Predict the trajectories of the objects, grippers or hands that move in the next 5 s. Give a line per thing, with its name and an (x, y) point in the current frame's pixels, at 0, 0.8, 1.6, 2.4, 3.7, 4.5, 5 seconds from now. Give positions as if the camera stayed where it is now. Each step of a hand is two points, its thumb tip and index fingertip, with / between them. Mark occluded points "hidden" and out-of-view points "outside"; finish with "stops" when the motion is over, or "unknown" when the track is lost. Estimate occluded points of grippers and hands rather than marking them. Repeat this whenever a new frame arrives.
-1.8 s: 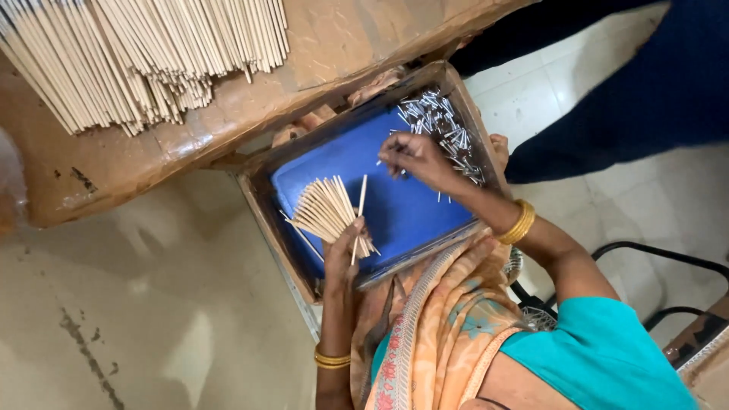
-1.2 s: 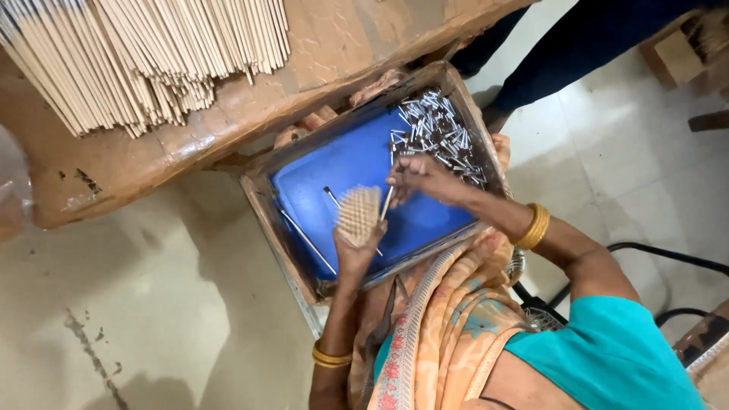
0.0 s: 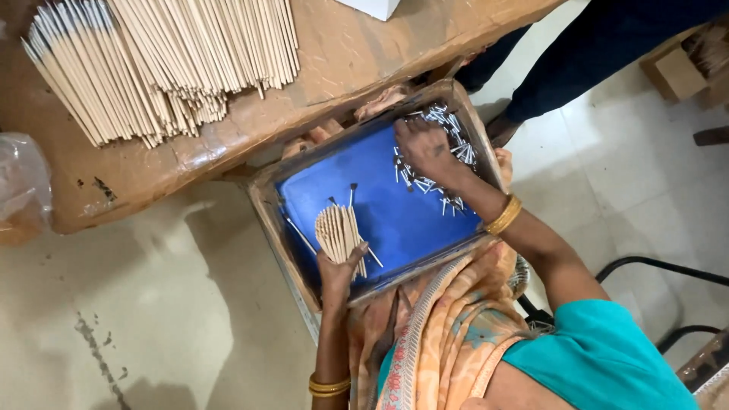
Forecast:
bundle of wooden sticks: (338, 233) (373, 229) (370, 237) (348, 227) (359, 217) (365, 223) (358, 245)
wooden brush handle: hidden (391, 213) (369, 213) stops
wooden brush handle: hidden hidden hidden (377, 240) (382, 226) hidden hidden
wooden brush handle: hidden hidden hidden hidden hidden (399, 222) (384, 222)
left hand: (365, 244)/(356, 239) (391, 237)/(381, 222) (376, 244)/(367, 230) (378, 237)/(377, 227) (386, 233)/(379, 224) (393, 233)/(386, 225) (378, 255)/(368, 244)
right hand: (398, 143)/(401, 134) (394, 192)/(395, 194) (396, 164)/(402, 165) (399, 179)/(397, 182) (405, 157)/(405, 146) (413, 184)/(415, 184) (397, 178)/(397, 174)

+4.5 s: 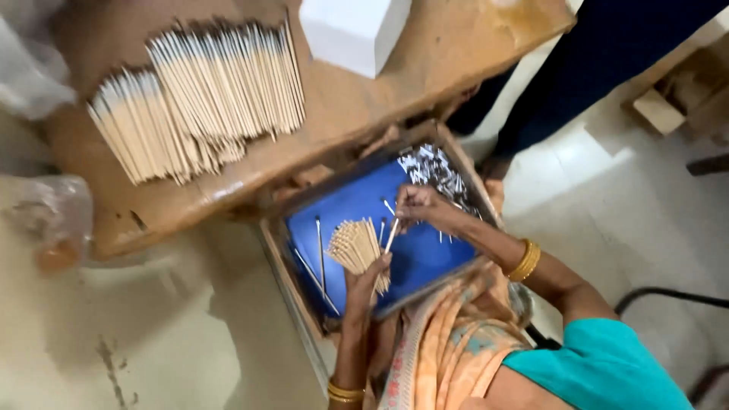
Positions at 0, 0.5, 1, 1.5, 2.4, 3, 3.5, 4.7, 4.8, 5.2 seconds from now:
bundle of wooden sticks: (358, 249) (354, 271) (344, 260) (346, 258) (358, 271) (341, 264) (348, 254) (342, 272) (341, 265) (348, 254)
wooden brush handle: hidden hidden hidden hidden hidden hidden hidden hidden (361, 267) (376, 254)
left hand: (384, 256)/(378, 250) (373, 279)/(362, 269) (373, 263)/(365, 255) (375, 265)/(372, 257) (367, 275)/(354, 261) (357, 275)/(347, 270) (376, 259)/(373, 251) (366, 276)/(357, 275) (366, 268)/(359, 265) (376, 258)/(374, 250)
right hand: (397, 210)/(400, 210) (386, 208)/(386, 205) (385, 204)/(385, 202) (388, 211)/(389, 213) (373, 259)/(364, 253) (398, 176)/(395, 167) (392, 202)/(387, 199) (392, 175)/(384, 160) (392, 169)/(386, 159) (387, 204)/(385, 207)

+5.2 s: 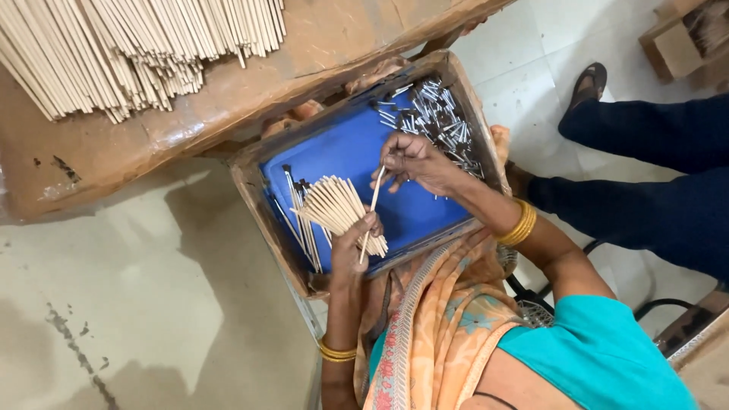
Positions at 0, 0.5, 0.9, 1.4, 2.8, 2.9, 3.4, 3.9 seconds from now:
bundle of wooden sticks: (338, 211) (348, 224) (345, 220) (333, 209) (340, 220) (339, 211) (344, 211) (346, 226)
wooden brush handle: (371, 214) (358, 198) hidden hidden hidden hidden hidden hidden
wooden brush handle: hidden hidden (360, 224) (364, 213) (385, 217) (385, 217) hidden hidden
wooden brush handle: hidden hidden hidden hidden (363, 222) (368, 211) (376, 214) (361, 196)
left hand: (369, 217)/(368, 208) (366, 229)/(352, 218) (365, 231)/(356, 226) (366, 217)/(359, 206) (368, 226)/(351, 213) (369, 217)/(356, 203) (372, 218)/(372, 211) (360, 230)/(349, 216)
right hand: (389, 157)/(386, 160) (384, 151)/(384, 133) (390, 125)/(385, 111) (387, 133)/(389, 133) (405, 118)/(393, 100) (404, 120)/(400, 109) (398, 158)/(396, 158) (385, 147)/(371, 137)

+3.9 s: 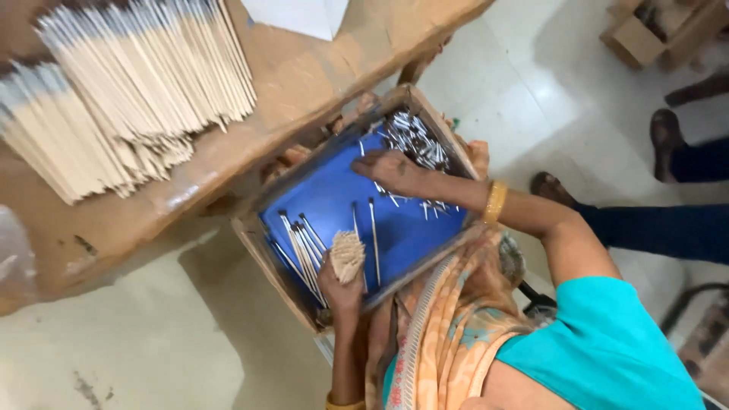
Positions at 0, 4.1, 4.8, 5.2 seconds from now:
bundle of wooden sticks: (346, 256) hidden (357, 240) (335, 243)
left hand: (360, 258)/(348, 246) (370, 260)/(368, 244) (360, 258)/(352, 240) (364, 245)/(358, 241)
right hand: (372, 177)/(357, 169) (415, 181)/(416, 173) (390, 200)/(386, 198) (387, 184)/(385, 185)

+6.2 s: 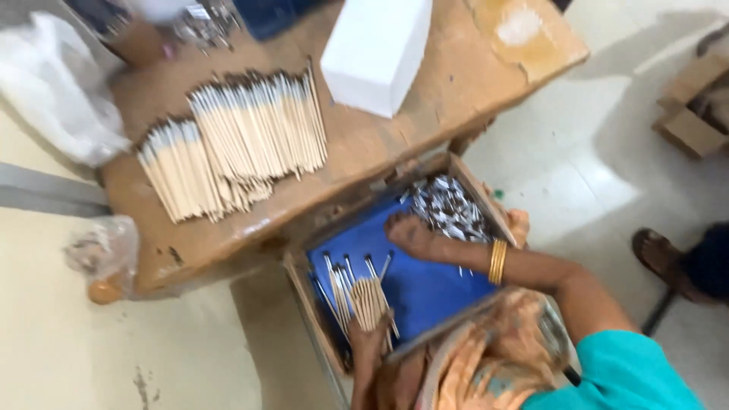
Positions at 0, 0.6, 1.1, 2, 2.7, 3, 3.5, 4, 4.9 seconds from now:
bundle of wooden sticks: (368, 303) (362, 291) (374, 292) (362, 292) (377, 300) (364, 305) (368, 286) (400, 302) (362, 292)
wooden brush handle: hidden (391, 290) (403, 279) hidden hidden hidden hidden hidden hidden
wooden brush handle: hidden hidden hidden hidden hidden hidden (395, 287) (404, 275) hidden
left hand: (388, 313)/(379, 311) (386, 296)/(389, 298) (399, 297)/(395, 291) (389, 296)/(386, 290) (391, 305)/(383, 294) (387, 308)/(372, 303) (394, 291)/(393, 285) (401, 301)/(392, 289) (389, 293)/(388, 290)
right hand: (394, 239)/(394, 232) (397, 245)/(396, 248) (407, 252)/(409, 255) (401, 242)/(399, 243) (403, 235)/(397, 227) (406, 206)/(400, 198) (408, 238)/(404, 239) (409, 253)/(408, 253) (402, 237)/(401, 241)

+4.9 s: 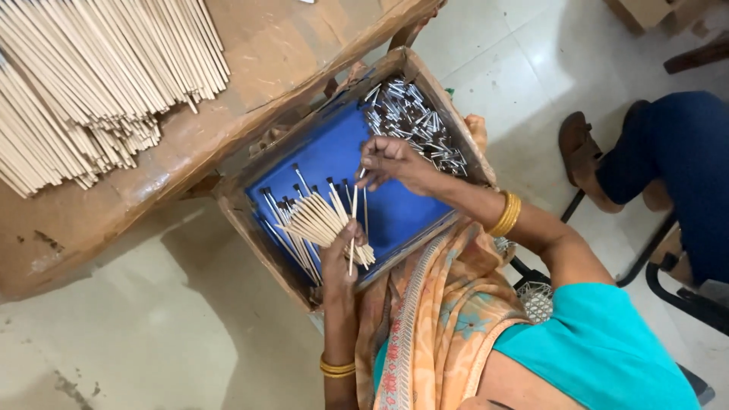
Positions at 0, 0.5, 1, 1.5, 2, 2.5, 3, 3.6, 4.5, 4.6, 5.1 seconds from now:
bundle of wooden sticks: (322, 224) (365, 234) (325, 232) (331, 222) (346, 238) (326, 227) (336, 216) (348, 232) (330, 217) (330, 217) (369, 235)
wooden brush handle: (353, 228) (364, 206) (364, 219) hidden hidden hidden hidden hidden hidden hidden hidden
wooden brush handle: hidden hidden hidden hidden hidden hidden (366, 219) (360, 206) hidden hidden hidden
wooden brush handle: hidden hidden hidden hidden hidden hidden hidden hidden (356, 223) (358, 222) (366, 204)
left hand: (353, 224)/(352, 220) (362, 237)/(349, 222) (351, 234)/(342, 230) (361, 225)/(360, 218) (356, 243)/(344, 229) (355, 231)/(341, 221) (365, 220)/(363, 211) (360, 234)/(346, 224) (359, 221)/(351, 213) (359, 221)/(355, 215) (370, 232)/(358, 224)
right hand: (366, 159)/(365, 163) (362, 185)/(365, 189) (381, 143)/(374, 135) (373, 166)/(374, 169) (370, 175)/(372, 169) (374, 136)/(371, 124) (383, 156)/(381, 158) (363, 169)/(368, 170) (374, 153)/(373, 155) (373, 159)/(371, 163) (364, 184)/(366, 187)

